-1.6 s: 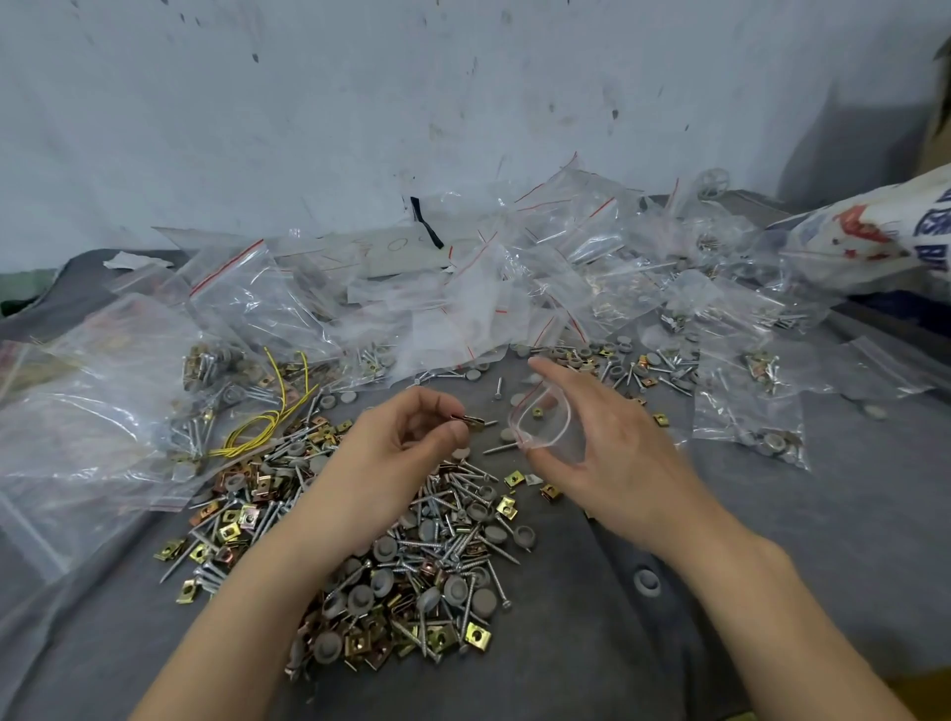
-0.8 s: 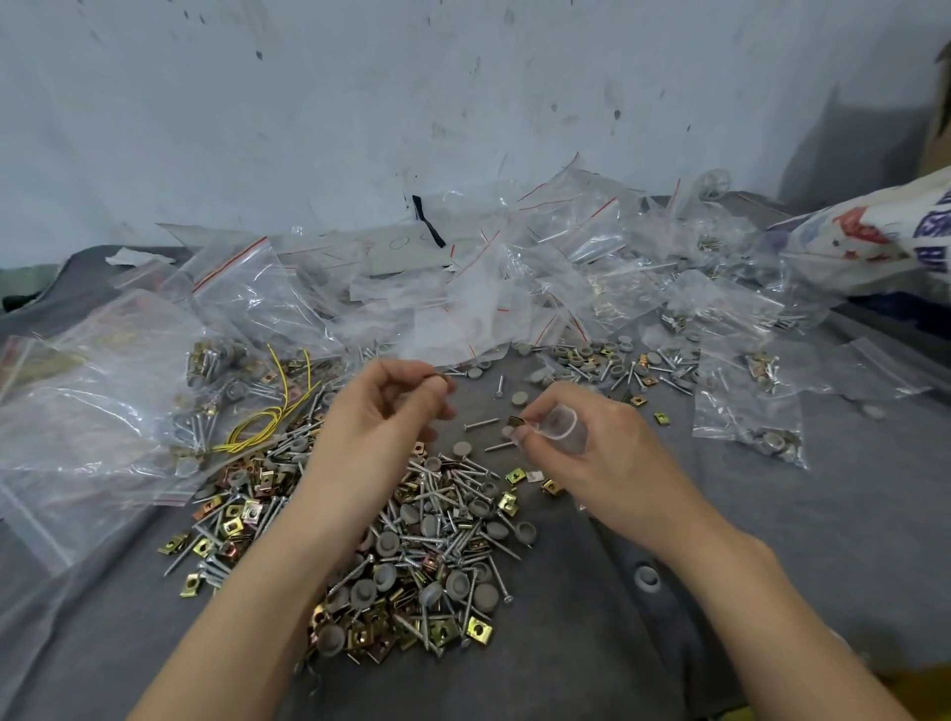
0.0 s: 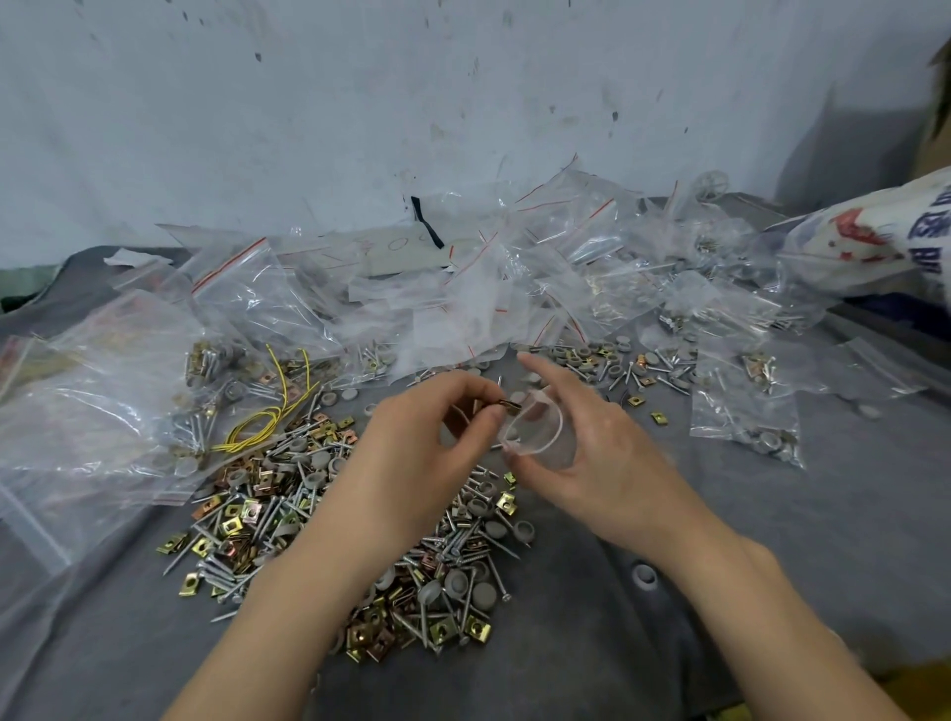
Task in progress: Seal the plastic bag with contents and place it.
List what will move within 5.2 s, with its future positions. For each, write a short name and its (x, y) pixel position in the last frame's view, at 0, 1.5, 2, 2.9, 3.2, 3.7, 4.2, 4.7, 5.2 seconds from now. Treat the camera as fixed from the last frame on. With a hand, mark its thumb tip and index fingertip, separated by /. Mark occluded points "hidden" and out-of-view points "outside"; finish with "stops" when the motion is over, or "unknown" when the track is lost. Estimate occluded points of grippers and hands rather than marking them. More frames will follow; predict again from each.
small clear zip bag: (536, 431) (548, 420) (558, 410) (557, 414) (553, 413) (561, 410) (562, 411) (567, 414) (570, 429)
left hand: (499, 411)/(510, 409) (509, 427)/(518, 423) (525, 461)/(517, 460) (536, 381)/(548, 365) (504, 366)/(517, 353) (512, 491)/(541, 481) (533, 486)/(513, 471) (526, 490)/(520, 467) (516, 422)/(534, 416)
right hand: (507, 455)/(516, 354) (519, 440)/(531, 347) (534, 433)/(545, 340) (524, 434)/(535, 341) (530, 435)/(540, 344) (534, 425)/(547, 339) (539, 428)/(534, 349) (546, 427)/(558, 408) (553, 435)/(542, 431)

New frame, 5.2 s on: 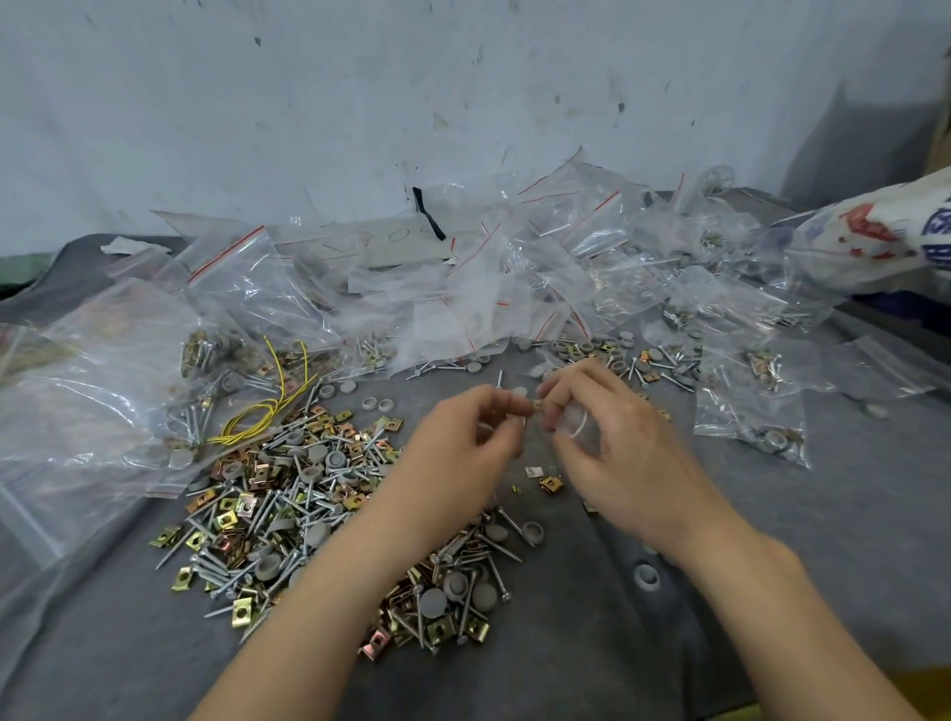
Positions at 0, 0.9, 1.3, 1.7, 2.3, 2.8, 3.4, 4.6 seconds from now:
small clear zip bag: (574, 425) (570, 427) (568, 430) (584, 421) (561, 431) (572, 433) (570, 426) (551, 439)
left hand: (518, 418)/(537, 411) (528, 417)/(525, 399) (518, 417)/(526, 400) (509, 413)/(509, 400) (523, 395)/(549, 373) (552, 417)/(572, 393) (515, 385)/(523, 380) (528, 402)/(540, 377)
right hand: (556, 432)/(545, 427) (527, 422)/(526, 412) (523, 425)/(522, 415) (537, 413)/(541, 411) (518, 426)/(522, 412) (531, 432)/(516, 391) (522, 420)/(523, 404) (522, 470)/(536, 346)

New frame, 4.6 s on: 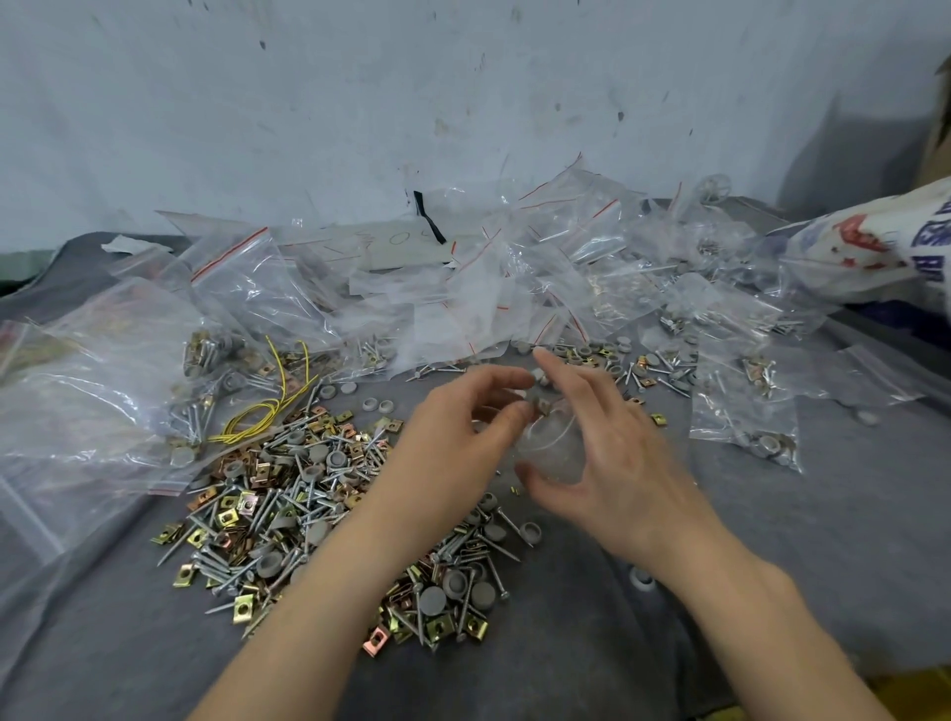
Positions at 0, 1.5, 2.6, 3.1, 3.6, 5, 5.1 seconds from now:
small clear zip bag: (550, 442) (601, 398) (585, 399) (535, 410) (495, 418) (529, 413) (525, 413)
silver screw: hidden hidden (426, 450) (409, 423) (481, 389) hidden hidden
silver screw: hidden hidden hidden hidden hidden (458, 370) (474, 352)
left hand: (528, 404)/(540, 380) (442, 471)/(427, 450) (413, 440)/(408, 456) (392, 417)/(395, 423) (459, 367)/(472, 359) (441, 376)/(455, 372) (459, 349)/(481, 344)
right hand: (520, 471)/(536, 350) (570, 363)/(617, 286) (551, 395)/(579, 303) (505, 424)/(529, 324) (465, 438)/(481, 339) (495, 415)/(522, 324) (490, 419)/(523, 322)

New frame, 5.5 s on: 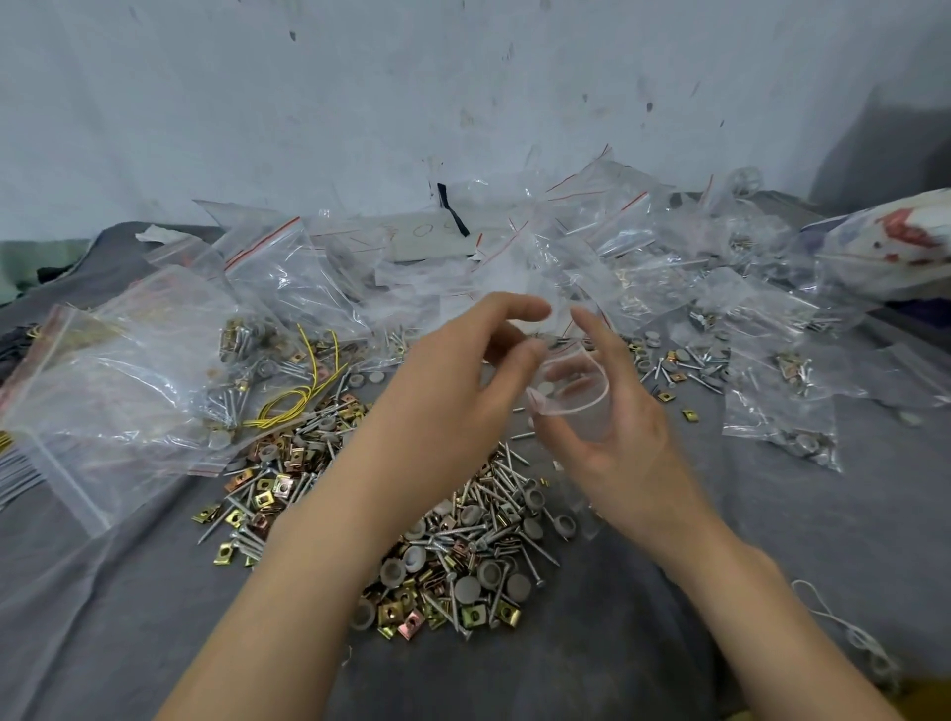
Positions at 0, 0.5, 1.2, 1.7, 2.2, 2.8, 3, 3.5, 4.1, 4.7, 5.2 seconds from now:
small clear zip bag: (569, 407) (575, 404) (575, 406) (566, 407) (584, 402) (602, 393) (601, 394) (581, 401) (585, 401) (609, 396) (599, 393)
left hand: (540, 342)/(556, 312) (520, 464)/(529, 460) (480, 335)/(481, 350) (480, 327)/(489, 330) (503, 453)/(502, 448) (512, 470)/(524, 470) (510, 467)/(513, 470) (522, 320)/(541, 320) (500, 395)/(528, 385) (519, 455)/(523, 449) (507, 316)/(516, 319)
right hand: (534, 415)/(570, 307) (546, 409)/(582, 306) (545, 407)/(583, 306) (535, 409)/(570, 309) (553, 402)/(583, 300) (571, 383)/(610, 295) (573, 384)/(610, 294) (548, 397)/(585, 300) (551, 398)/(586, 301) (582, 373)/(613, 287) (562, 384)/(593, 294)

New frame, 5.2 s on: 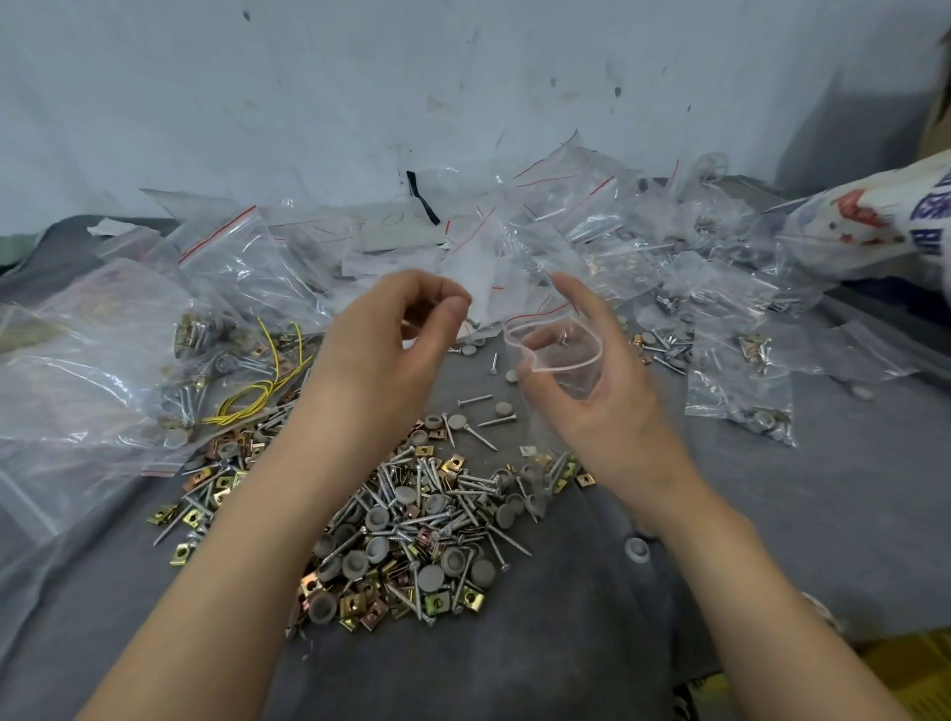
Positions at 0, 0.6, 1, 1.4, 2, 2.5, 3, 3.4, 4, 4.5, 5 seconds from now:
small clear zip bag: (556, 375) (546, 382) (555, 379) (556, 378) (550, 377) (545, 384) (549, 381) (552, 381) (551, 384) (545, 383) (539, 386)
left hand: (461, 300)/(470, 303) (488, 317)/(494, 295) (473, 433)/(493, 417) (486, 437)/(495, 424) (474, 277)/(488, 274) (515, 280)/(519, 263) (461, 472)/(470, 432) (443, 450)/(458, 427) (456, 475)/(448, 465) (438, 395)/(431, 396) (504, 293)/(516, 261)
right hand: (519, 367)/(548, 275) (513, 378)/(537, 283) (523, 366)/(547, 279) (523, 370)/(546, 283) (515, 371)/(553, 272) (509, 377)/(555, 270) (520, 373)/(561, 269) (523, 370)/(557, 270) (521, 368)/(550, 272) (516, 371)/(549, 278) (500, 384)/(537, 288)

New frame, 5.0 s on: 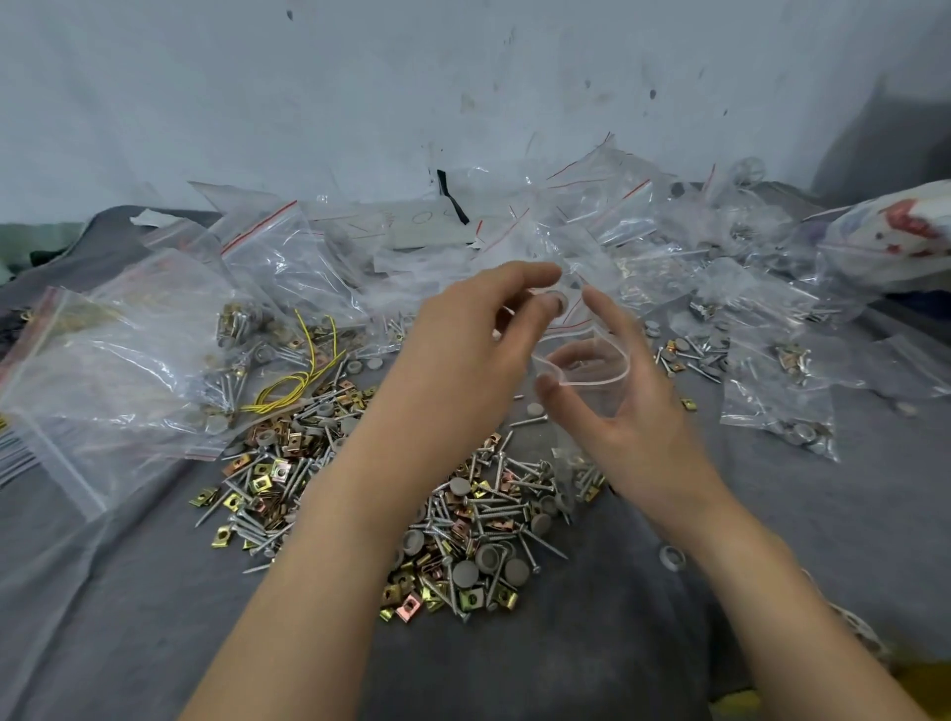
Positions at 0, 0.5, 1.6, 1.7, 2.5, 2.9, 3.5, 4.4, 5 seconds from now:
small clear zip bag: (582, 388) (594, 385) (622, 381) (622, 380) (589, 385) (604, 381) (613, 382) (580, 383) (598, 384)
left hand: (553, 294)/(565, 263) (506, 332)/(492, 294) (587, 512)/(586, 486) (586, 503)/(577, 484) (558, 322)/(591, 290) (531, 411)/(541, 403) (537, 448)/(540, 449) (482, 314)/(492, 285) (412, 416)/(419, 411)
right hand: (543, 384)/(583, 290) (557, 374)/(596, 283) (594, 346)/(637, 267) (596, 345)/(639, 266) (547, 380)/(580, 281) (572, 365)/(607, 276) (583, 359)/(617, 272) (545, 373)/(578, 280) (570, 359)/(605, 276)

